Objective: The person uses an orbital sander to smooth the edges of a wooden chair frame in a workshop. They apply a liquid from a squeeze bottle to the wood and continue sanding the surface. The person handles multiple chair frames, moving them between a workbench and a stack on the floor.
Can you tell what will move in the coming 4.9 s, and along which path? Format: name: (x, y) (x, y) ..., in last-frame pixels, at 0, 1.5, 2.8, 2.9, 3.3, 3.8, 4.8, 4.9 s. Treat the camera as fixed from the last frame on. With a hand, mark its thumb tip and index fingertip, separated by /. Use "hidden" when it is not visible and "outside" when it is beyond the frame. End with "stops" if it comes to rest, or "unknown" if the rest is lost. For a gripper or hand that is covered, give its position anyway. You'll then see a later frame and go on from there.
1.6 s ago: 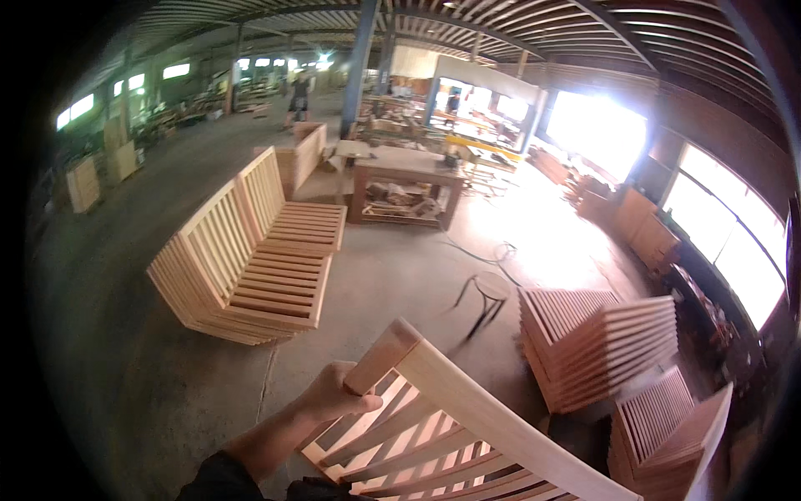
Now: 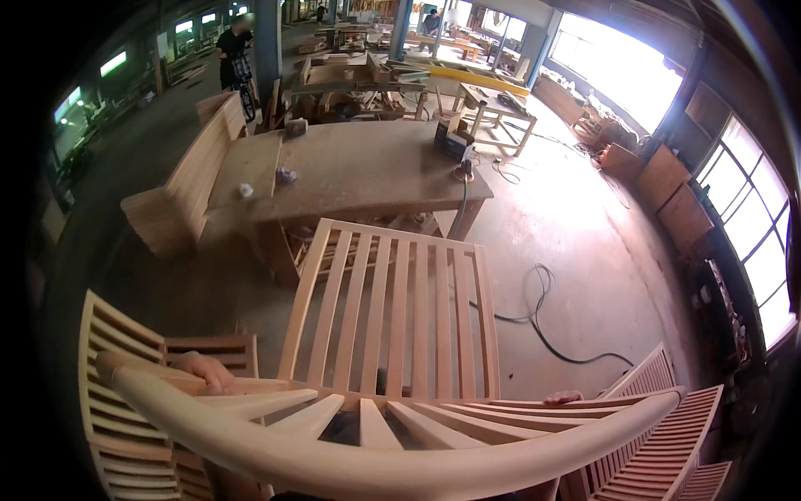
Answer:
slatted wooden chair frame: (382, 395) (395, 140) (375, 183) (372, 180) (371, 156) (406, 103) (457, 101) (457, 101)
white plastic squeeze bottle: (245, 190) (245, 190) (245, 196) (242, 185) (266, 105) (347, 50) (480, 71) (481, 72)
left hand: (176, 413)/(207, 407) (293, 152)/(292, 155) (253, 204)/(245, 209) (250, 192)/(246, 196) (261, 111)/(259, 113) (342, 51)/(336, 54) (470, 80)/(461, 83) (472, 85)/(464, 89)
right hand: (594, 405)/(581, 386) (482, 162)/(469, 164) (533, 113)/(534, 119) (530, 113)/(530, 119) (521, 113)/(512, 120) (484, 108)/(480, 121) (455, 181)/(462, 175) (454, 183)/(462, 176)

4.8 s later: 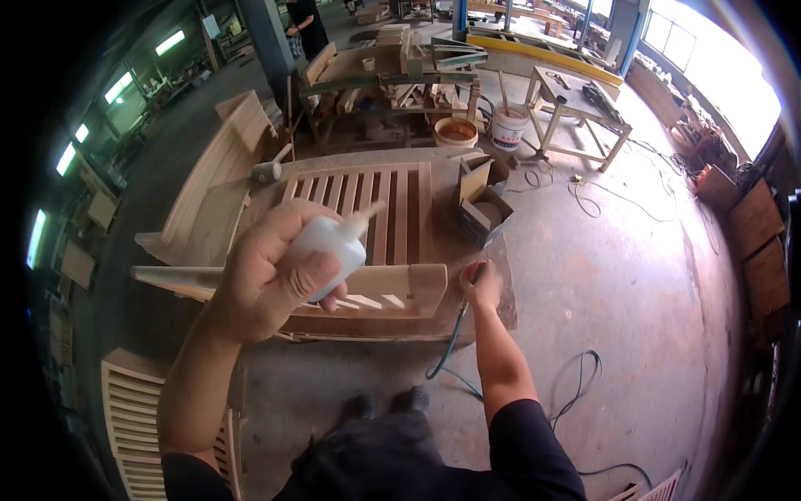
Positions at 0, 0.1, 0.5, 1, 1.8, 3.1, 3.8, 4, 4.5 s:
white plastic squeeze bottle: (328, 250) (335, 258) (343, 259) (355, 262) (357, 260) (361, 251) (369, 245) (371, 244) (375, 241)
red and yellow orbital sander: (473, 273) (469, 275) (482, 319) (488, 421) (455, 433) stops
left hand: (332, 261)/(341, 233) (348, 271)/(353, 251) (352, 274)/(354, 253) (362, 277)/(367, 257) (361, 277)/(358, 257) (357, 268)/(370, 242) (363, 261)/(373, 235) stops
right hand: (466, 279)/(481, 266) (465, 280)/(484, 264) (486, 325)/(501, 305) (488, 422)/(509, 409) (460, 435)/(476, 424) stops

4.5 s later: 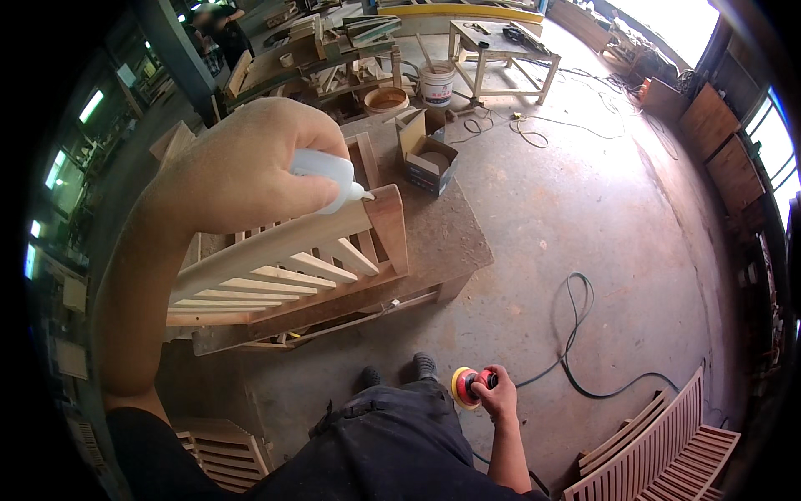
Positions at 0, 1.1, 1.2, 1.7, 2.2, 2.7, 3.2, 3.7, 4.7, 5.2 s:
white plastic squeeze bottle: (325, 179) (322, 187) (322, 186) (325, 186) (327, 184) (328, 184) (277, 184) (305, 195) (294, 192) (300, 194)
red and yellow orbital sander: (472, 386) (476, 382) (476, 380) (478, 380) (498, 354) (500, 324) (454, 263) (410, 212) (407, 173) (421, 237)
left hand: (322, 194)/(325, 171) (318, 203)/(326, 177) (318, 203)/(325, 178) (319, 202)/(324, 180) (320, 201)/(331, 175) (322, 201)/(331, 177) (290, 198)/(279, 178) (304, 207)/(285, 194) (294, 199)/(272, 190) (300, 203)/(281, 189)
right hand: (475, 385)/(488, 371) (480, 381)/(493, 367) (481, 379)/(493, 366) (482, 378)/(494, 366) (507, 357)/(517, 337) (499, 337)/(524, 308) (439, 285)/(491, 269) (415, 232)/(430, 183) (394, 177)/(402, 133) (403, 255)/(431, 244)

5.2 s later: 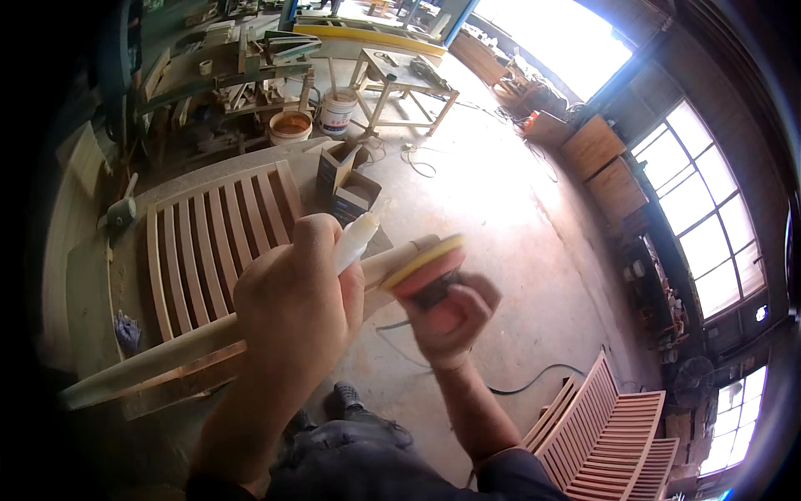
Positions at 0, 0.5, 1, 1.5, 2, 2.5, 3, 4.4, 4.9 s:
white plastic squeeze bottle: (353, 242) (338, 239) (330, 234) (354, 230) (340, 232) (283, 232) (273, 221) (358, 269) (363, 268)
red and yellow orbital sander: (428, 276) (418, 216) (404, 226) (440, 256) (429, 234) (389, 221) (406, 229) (424, 362) (421, 365)
left hand: (346, 250)/(332, 235) (338, 244)/(315, 228) (333, 236)/(310, 226) (353, 244)/(333, 226) (347, 243)/(323, 223) (292, 228)/(272, 214) (287, 217)/(258, 207) (384, 274)/(357, 268) (380, 278)/(363, 270)
right hand: (400, 292)/(451, 282) (399, 229)/(404, 195) (381, 238)/(373, 221) (419, 284)/(459, 246) (421, 255)/(432, 203) (382, 237)/(361, 228) (399, 251)/(379, 211) (422, 370)/(431, 347) (419, 374)/(427, 351)

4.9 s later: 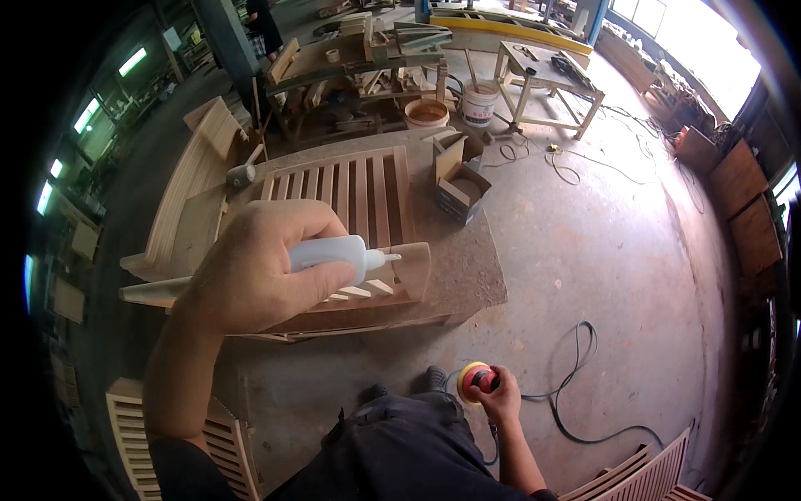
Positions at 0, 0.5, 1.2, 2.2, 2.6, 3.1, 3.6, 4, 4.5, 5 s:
white plastic squeeze bottle: (333, 259) (338, 254) (340, 252) (352, 245) (354, 248) (350, 244) (358, 243) (364, 241) (368, 239) (355, 240)
left hand: (345, 274)/(337, 262) (347, 272)/(338, 254) (351, 269)/(338, 253) (348, 257)/(342, 238) (350, 261)/(343, 243) (344, 258)/(343, 238) (352, 259)/(349, 240) (356, 258)/(349, 243) (355, 252)/(351, 234) (350, 258)/(344, 239)

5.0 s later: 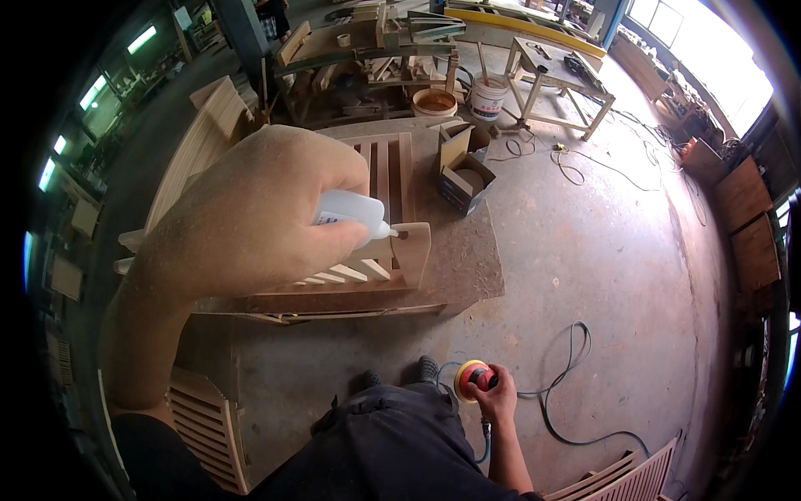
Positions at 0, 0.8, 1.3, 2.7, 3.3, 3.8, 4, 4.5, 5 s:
white plastic squeeze bottle: (353, 215) (368, 216) (346, 214) (322, 230) (315, 226) (320, 230) (322, 232) (297, 225) (291, 218)
red and yellow orbital sander: (476, 381) (477, 382) (490, 374) (447, 205) (435, 239) (440, 233) (439, 200) (432, 205) (381, 219)
left hand: (346, 234)/(342, 214) (357, 232)/(354, 210) (342, 234)/(341, 208) (323, 220)/(286, 195) (317, 228)/(286, 193) (325, 230)/(288, 191) (322, 228)/(290, 194) (308, 203)/(275, 196) (302, 207)/(277, 188)
right hand: (471, 387)/(492, 368) (472, 390)/(493, 372) (481, 382)/(507, 363) (409, 216)/(427, 207) (418, 270)/(441, 225) (426, 268)/(449, 224) (420, 223)/(435, 161) (394, 218)/(407, 211) (384, 254)/(389, 204)

